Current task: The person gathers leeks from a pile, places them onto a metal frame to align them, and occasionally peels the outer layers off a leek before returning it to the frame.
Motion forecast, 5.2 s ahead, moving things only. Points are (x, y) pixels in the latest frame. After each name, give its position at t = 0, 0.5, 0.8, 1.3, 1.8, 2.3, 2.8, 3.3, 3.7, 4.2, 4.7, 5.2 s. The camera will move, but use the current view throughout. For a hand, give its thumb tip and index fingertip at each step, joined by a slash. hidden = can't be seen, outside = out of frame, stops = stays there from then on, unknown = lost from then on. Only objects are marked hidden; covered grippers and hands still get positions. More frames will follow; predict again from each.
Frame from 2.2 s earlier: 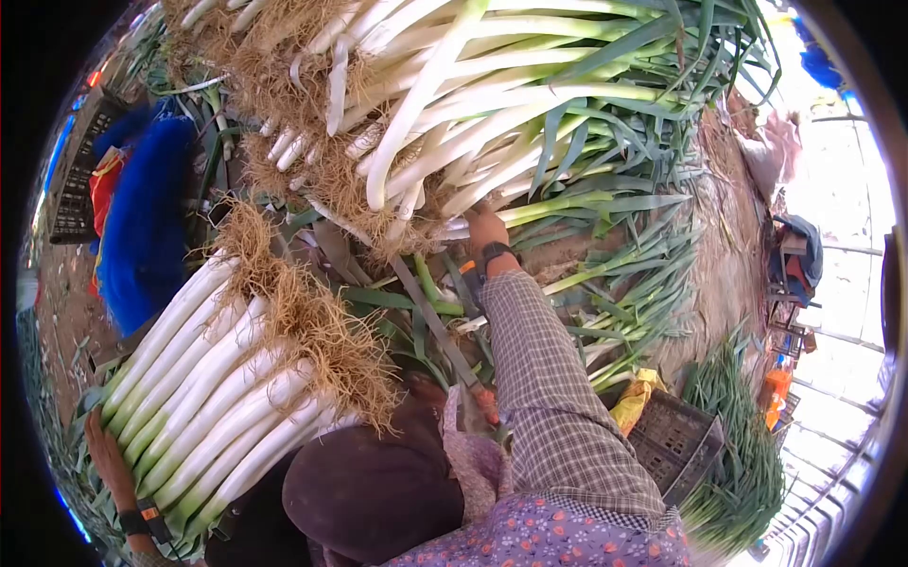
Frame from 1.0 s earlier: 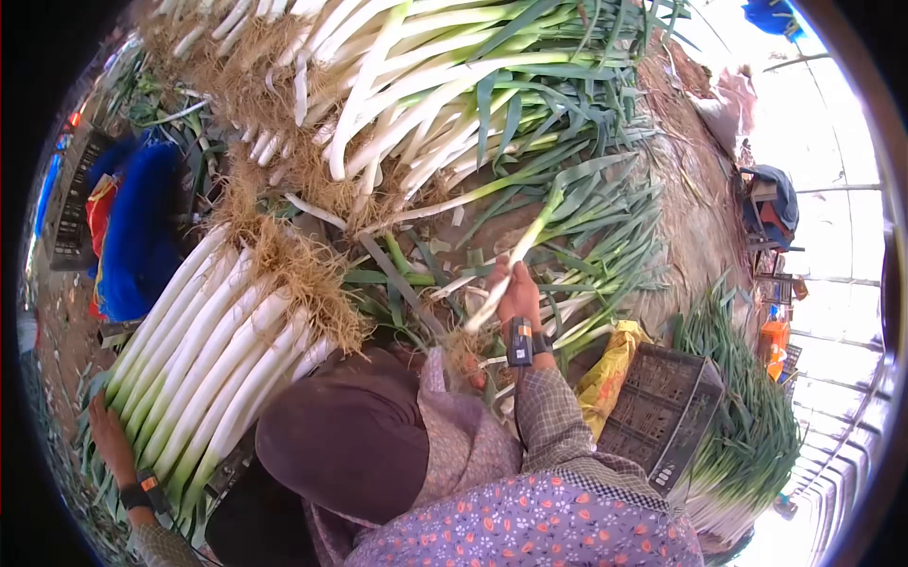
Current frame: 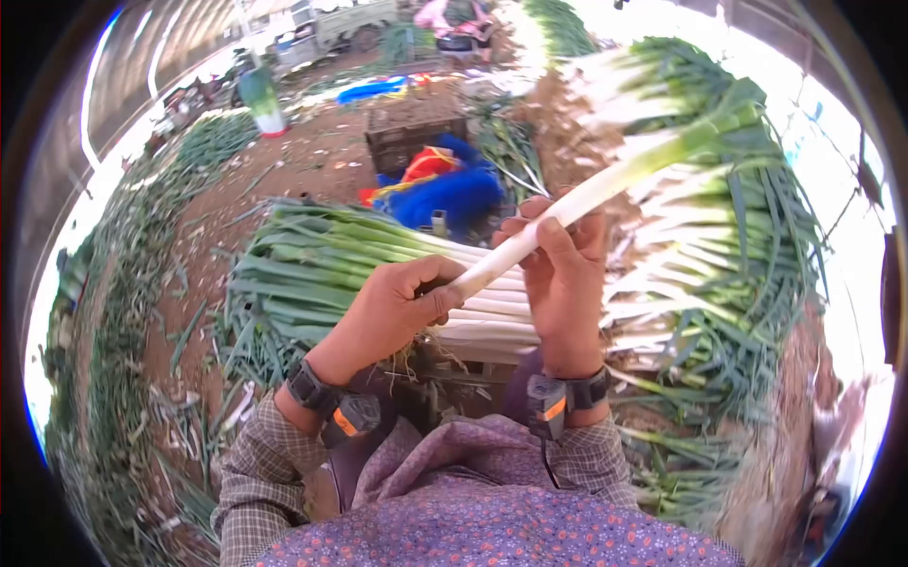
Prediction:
leek with blemished white stalk: (589, 196) (496, 248) (500, 283) (368, 311) (314, 325) (279, 348) (307, 335) (649, 317) (683, 432) (678, 431) (674, 431) (670, 431)
left hand: (455, 291)/(462, 284) (313, 373)/(300, 352) (284, 407)/(268, 409) (206, 443)/(196, 424) (203, 448)/(194, 445) (176, 476)/(175, 450) (223, 477)/(214, 465) (249, 417)/(239, 387) (374, 354)/(382, 338) (400, 228)/(403, 217) (399, 238)/(402, 229) (396, 240)/(403, 223)
right hand: (553, 223)/(566, 192) (529, 256)/(528, 211) (540, 340)/(573, 261) (355, 354)/(352, 290) (275, 371)/(263, 333) (242, 384)/(240, 348) (248, 393)/(252, 359) (667, 338)/(673, 323) (675, 432)/(685, 425) (555, 272)/(553, 261) (493, 275)/(499, 251) (652, 354)/(654, 353)

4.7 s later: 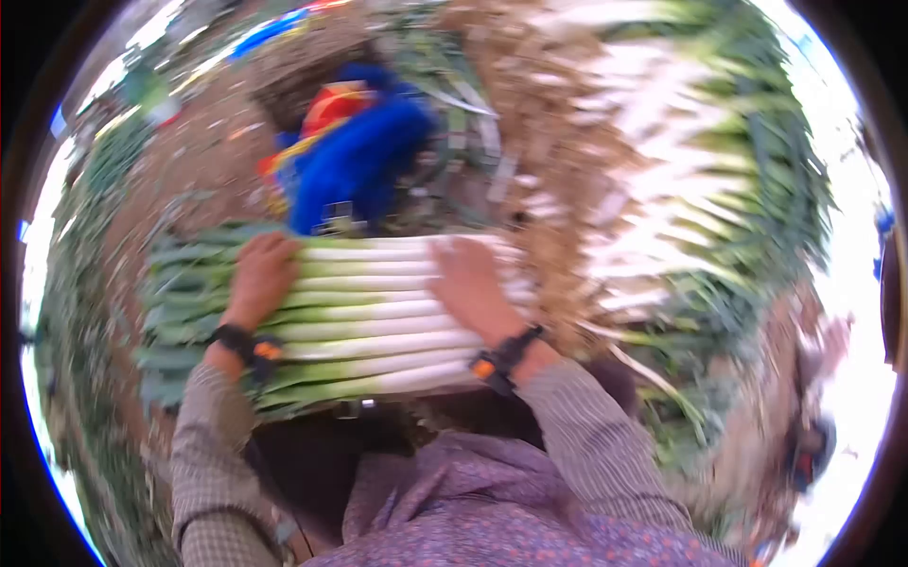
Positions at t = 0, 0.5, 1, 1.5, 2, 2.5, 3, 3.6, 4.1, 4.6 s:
thick leek with long green leaves: hidden hidden (651, 306) (656, 416) outside hidden (266, 237) (308, 242) (332, 239) (335, 243)
left hand: (291, 265)/(293, 249) (289, 265)/(294, 233) (296, 261)/(296, 234) (289, 259)/(296, 233) (299, 243)/(301, 225) (306, 268)/(301, 251) (302, 272)/(296, 249) (303, 281)/(297, 252) (300, 281)/(299, 246) (307, 255)/(309, 228)
right hand: (436, 284)/(438, 245) (647, 325)/(648, 321) (636, 297)/(632, 305) (615, 464)/(620, 462) outside unknown

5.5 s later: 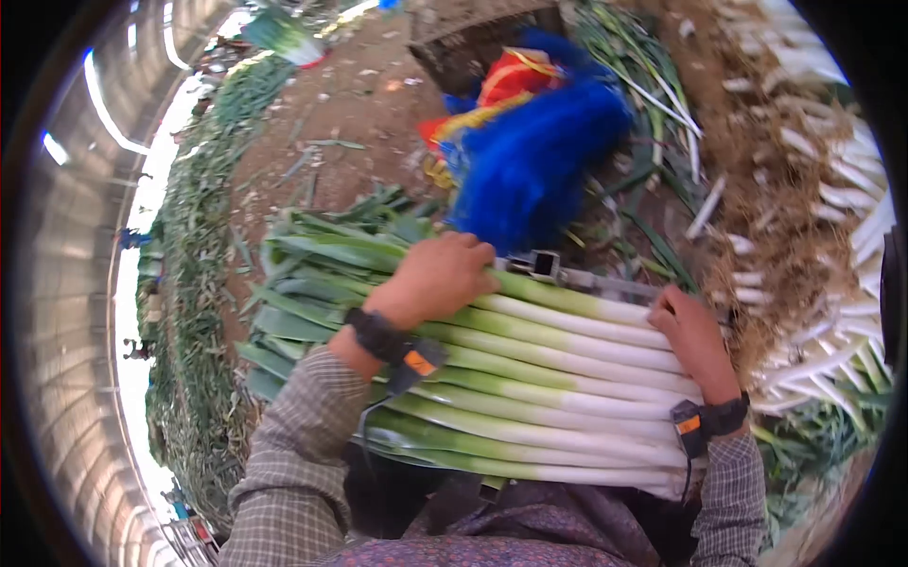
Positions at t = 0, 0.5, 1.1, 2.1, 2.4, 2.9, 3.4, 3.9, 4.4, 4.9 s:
thick leek with long green leaves: (511, 286) (470, 282) (515, 277) (489, 251) stops
left hand: (488, 281)/(486, 261) (425, 261)/(408, 262) (479, 278)/(479, 249) (441, 446)/(438, 405) (453, 434)/(447, 394) (454, 431)/(450, 394) (447, 412)/(439, 376) (407, 405)/(412, 386) (432, 405)/(415, 377) (441, 402)/(408, 365)
right hand: (657, 318)/(667, 317) (658, 329)/(669, 325) (657, 318)/(666, 318) (632, 470)/(656, 425) (601, 469)/(626, 442) (631, 456)/(654, 431) (633, 456)/(660, 436) (637, 456)/(666, 439) (642, 462)/(671, 445) (647, 463)/(673, 447)

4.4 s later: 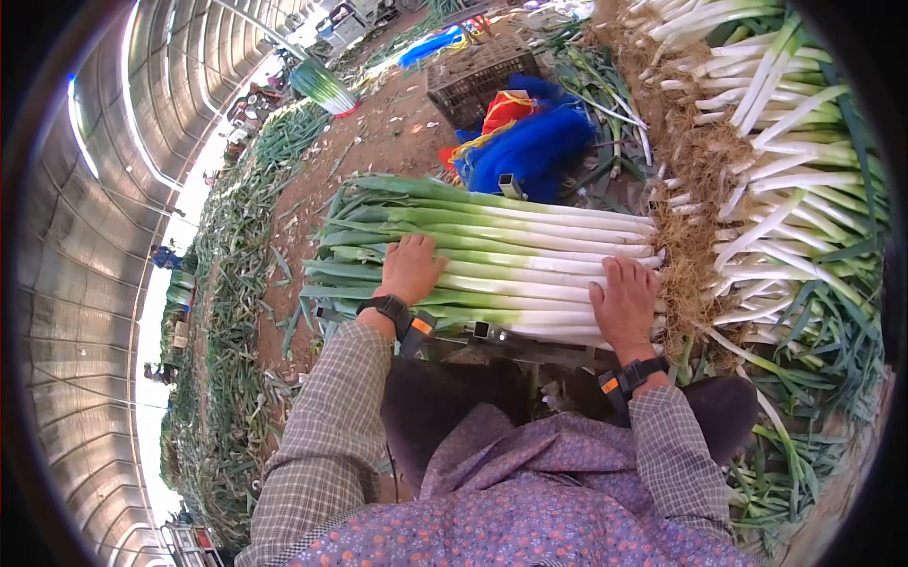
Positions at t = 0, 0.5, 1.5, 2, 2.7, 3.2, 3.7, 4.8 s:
left hand: (443, 263)/(432, 248) (448, 257)/(428, 244) (437, 256)/(431, 257) (441, 252)/(430, 248) (429, 247)/(432, 244) (454, 262)/(447, 251) (461, 259)/(450, 243) (453, 273)/(453, 244)
right hand: (596, 288)/(609, 263) (601, 290)/(613, 266) (602, 290)/(609, 265) (605, 289)/(610, 267) (517, 270)/(523, 252) (522, 274)/(527, 262) (576, 283)/(585, 258) (796, 285)/(792, 284)

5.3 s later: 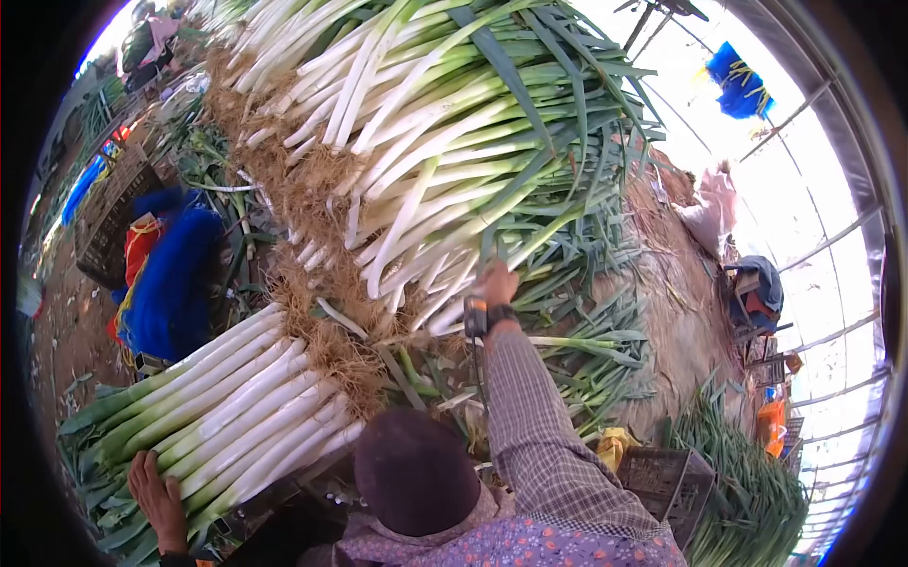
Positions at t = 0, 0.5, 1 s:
slender leek with green leaves: (518, 258) (527, 373) hidden
right hand: (498, 256)/(492, 262) (495, 398)/(492, 402) (447, 235)/(444, 242)

